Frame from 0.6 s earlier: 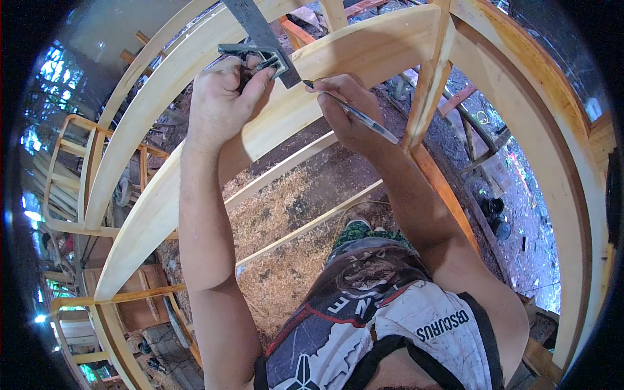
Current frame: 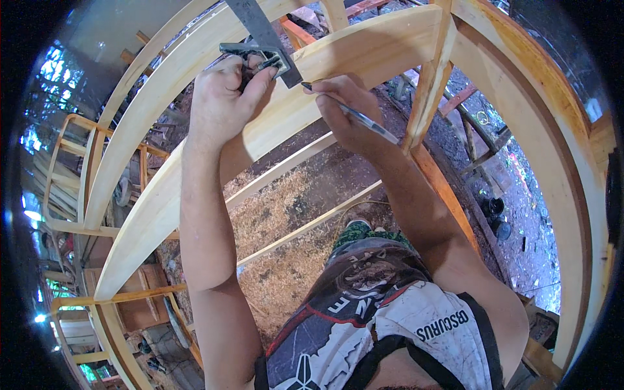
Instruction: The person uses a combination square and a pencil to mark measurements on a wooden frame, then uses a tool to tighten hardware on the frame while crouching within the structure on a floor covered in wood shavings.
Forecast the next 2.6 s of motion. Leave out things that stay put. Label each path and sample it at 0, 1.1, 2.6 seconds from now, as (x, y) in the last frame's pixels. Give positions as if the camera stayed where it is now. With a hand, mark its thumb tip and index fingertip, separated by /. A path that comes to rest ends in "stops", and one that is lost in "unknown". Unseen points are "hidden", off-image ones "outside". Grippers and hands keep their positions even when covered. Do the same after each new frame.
metal combination square: (265, 47) (259, 46) (148, 151)
clear ballpoint pen: (352, 112) (364, 112) (351, 218)
left hand: (271, 70)/(261, 64) (266, 71)/(248, 74) (148, 167)/(147, 166)
right hand: (323, 94)/(321, 88) (341, 94)/(336, 83) (324, 205)/(319, 196)

